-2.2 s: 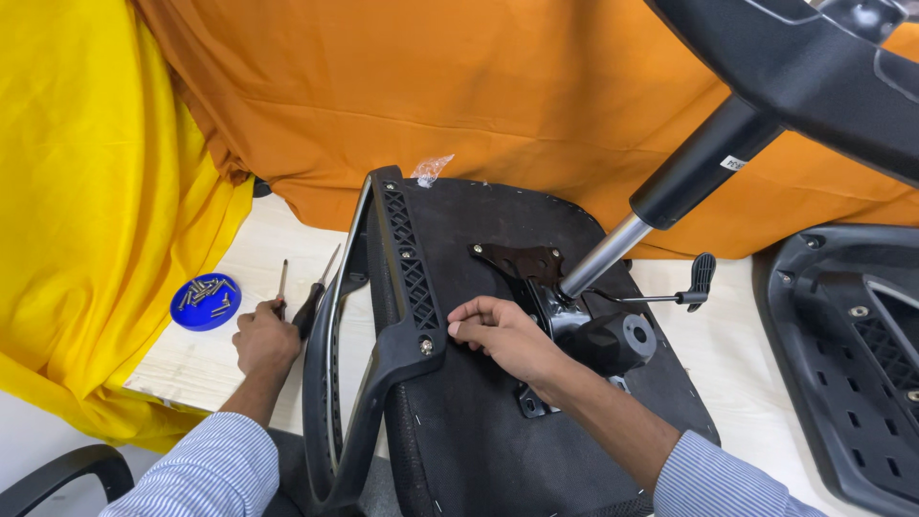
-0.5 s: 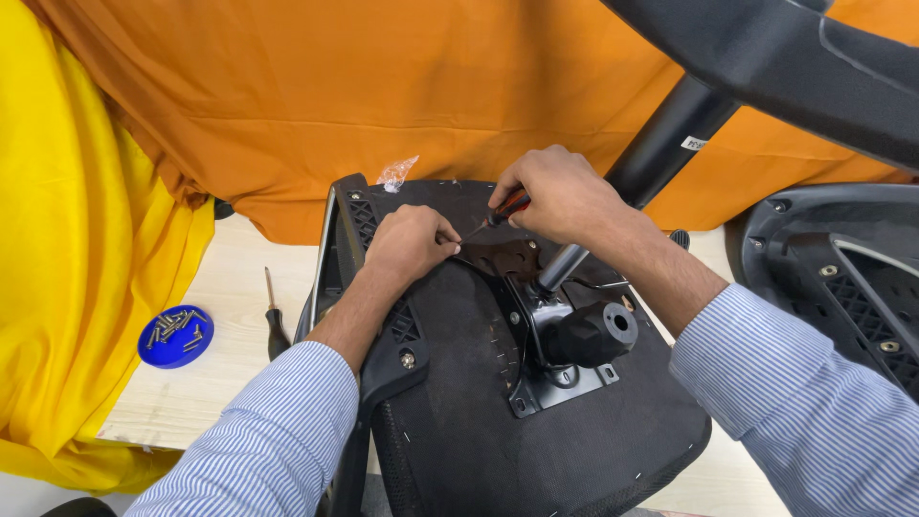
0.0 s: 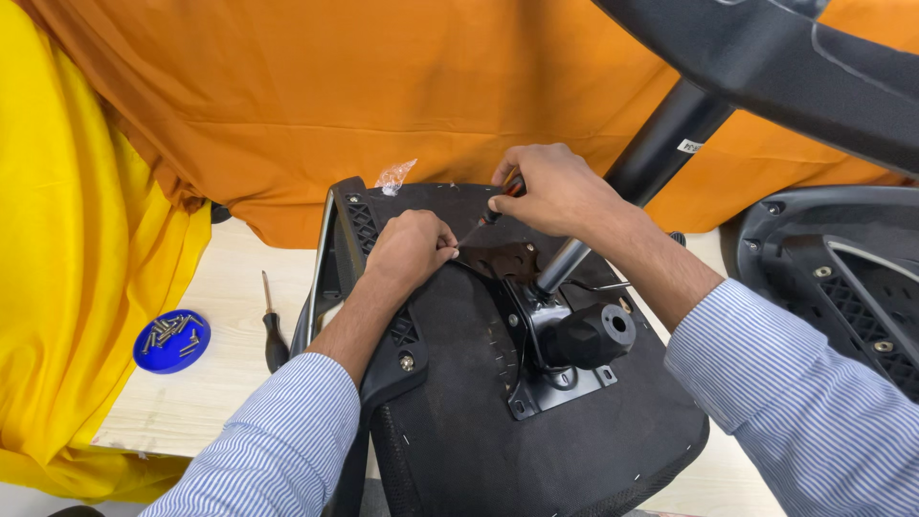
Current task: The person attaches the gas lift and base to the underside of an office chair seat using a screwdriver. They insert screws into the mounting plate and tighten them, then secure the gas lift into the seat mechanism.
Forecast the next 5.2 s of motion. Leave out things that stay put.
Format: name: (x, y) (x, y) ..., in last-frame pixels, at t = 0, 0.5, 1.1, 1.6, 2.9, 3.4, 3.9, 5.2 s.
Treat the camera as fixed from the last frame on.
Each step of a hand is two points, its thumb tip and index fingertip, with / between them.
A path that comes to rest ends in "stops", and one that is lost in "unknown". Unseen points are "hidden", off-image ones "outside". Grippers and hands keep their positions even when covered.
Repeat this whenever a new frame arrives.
left hand: (454, 254)/(450, 248) (440, 234)/(451, 236) (454, 247)/(462, 235) (466, 247)/(469, 237) (462, 249)/(459, 239) (462, 251)/(455, 245) (463, 247)/(463, 237) (468, 245)/(466, 234)
right hand: (493, 203)/(506, 188) (498, 204)/(490, 193) (491, 186)/(497, 176) (488, 189)/(506, 171) (498, 201)/(491, 174) (496, 203)/(486, 179) (488, 187)/(494, 164) (490, 196)/(492, 168)

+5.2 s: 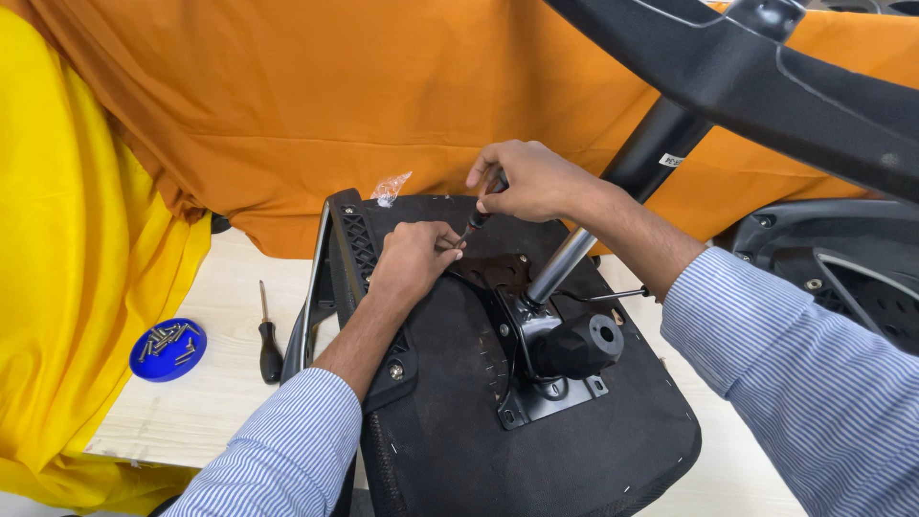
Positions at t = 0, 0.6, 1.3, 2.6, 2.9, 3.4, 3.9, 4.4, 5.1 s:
right hand: (481, 207)/(483, 180) (494, 212)/(476, 191) (467, 219)/(458, 204) (479, 208)/(482, 184) (494, 208)/(472, 200) (470, 182)/(486, 168) (466, 213)/(471, 196) (459, 210)/(462, 197) (466, 216)/(466, 198)

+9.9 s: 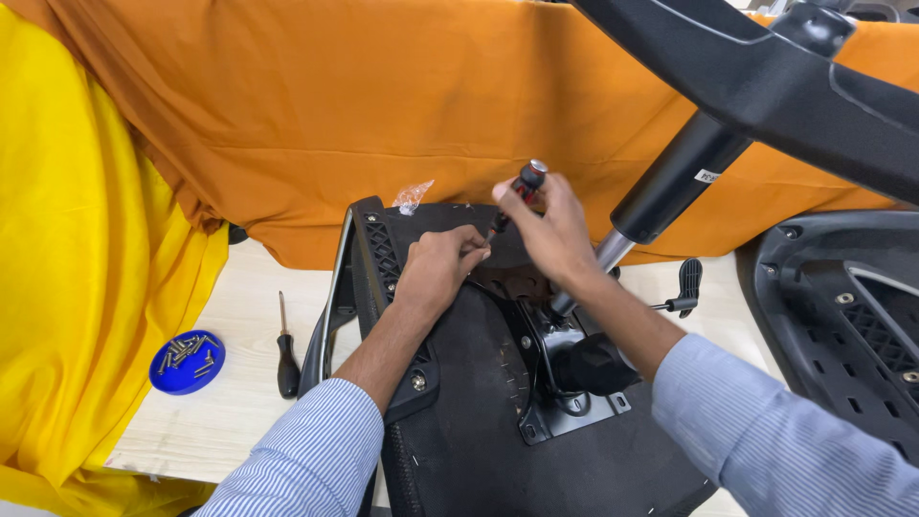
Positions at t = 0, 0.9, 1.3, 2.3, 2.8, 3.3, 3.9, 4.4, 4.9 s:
red and black screwdriver: (504, 217) (511, 226) (510, 228) (505, 222) (513, 229) (509, 228) (512, 230) (509, 226) (512, 235)
left hand: (487, 252)/(480, 245) (471, 274)/(467, 270) stops
right hand: (500, 193)/(519, 196) (505, 232)/(502, 203) (513, 209)/(514, 167) (510, 215)/(499, 198) (518, 207)/(525, 193) (517, 218)/(514, 213) (513, 214)/(524, 198) (518, 225)/(511, 203) (515, 212)/(516, 188)

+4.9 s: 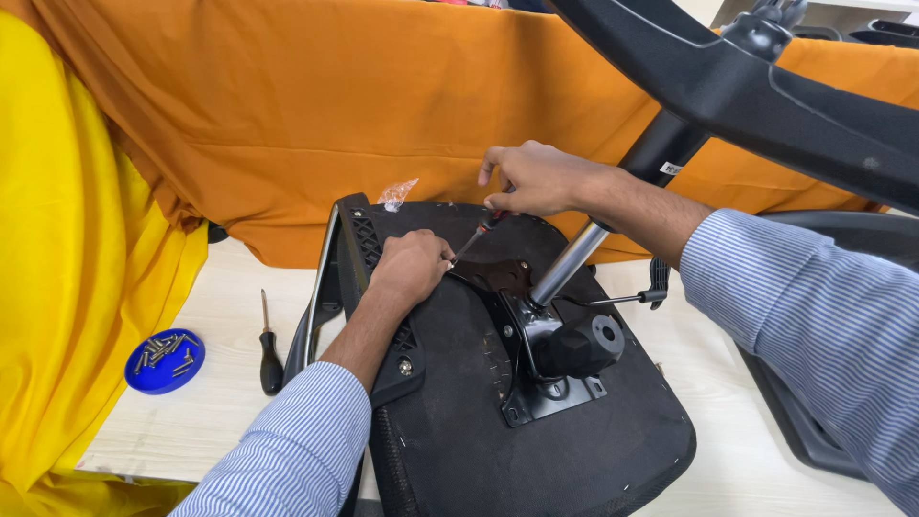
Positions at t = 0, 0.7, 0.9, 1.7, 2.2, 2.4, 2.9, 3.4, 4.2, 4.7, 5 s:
red and black screwdriver: (485, 224) (486, 218) (487, 223) (487, 214) (487, 222) (486, 218) (487, 210) (488, 216) (481, 209) stops
left hand: (447, 265)/(445, 261) (448, 263)/(448, 258) (448, 262)/(446, 258) (453, 261)/(443, 256) (450, 262)/(451, 252) (463, 247)/(466, 239) (460, 248)/(459, 238) (460, 254)/(454, 244) (460, 245)/(462, 233) stops
right hand: (488, 202)/(489, 181) (492, 218)/(492, 204) (489, 196)/(499, 177) (497, 217)/(484, 203) (487, 198)/(494, 179) (486, 205)/(490, 185) (487, 213)/(480, 186) (485, 185)/(508, 155) (481, 182)/(485, 181) (482, 199)/(467, 162) (478, 192)/(488, 170)

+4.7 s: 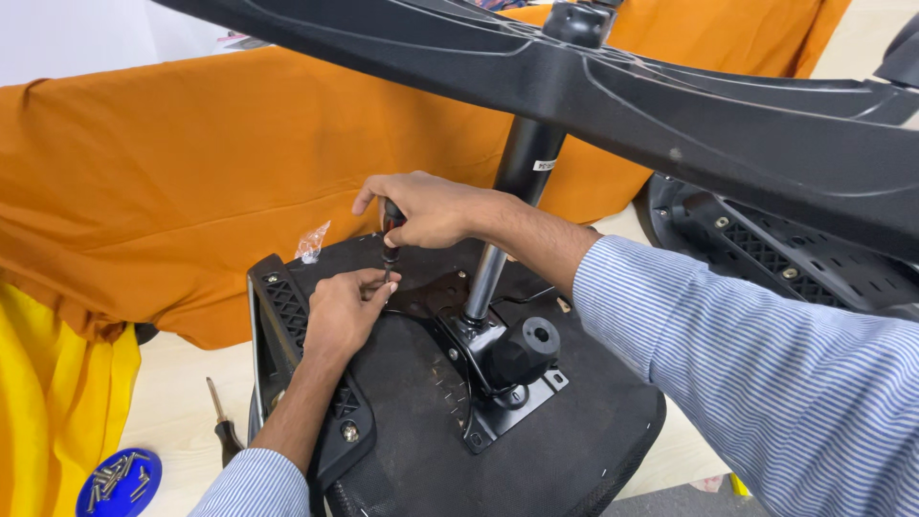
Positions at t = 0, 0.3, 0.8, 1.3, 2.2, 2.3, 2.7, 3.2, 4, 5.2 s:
left hand: (393, 288)/(392, 277) (391, 289)/(389, 278) (390, 293)/(385, 285) (386, 280)/(380, 271) (390, 287)/(383, 278) (390, 288)/(382, 280) (390, 282)/(380, 279) (368, 276)/(361, 243) (414, 238)/(382, 223) (416, 215)/(388, 201)
right hand: (392, 243)/(366, 208) (386, 236)/(391, 209) (378, 242)/(368, 217) (372, 235)/(387, 202) (404, 253)/(379, 229) (399, 252)/(375, 214) (375, 239)/(393, 209) (381, 257)/(381, 236) (365, 302)/(364, 270) (374, 301)/(382, 272)

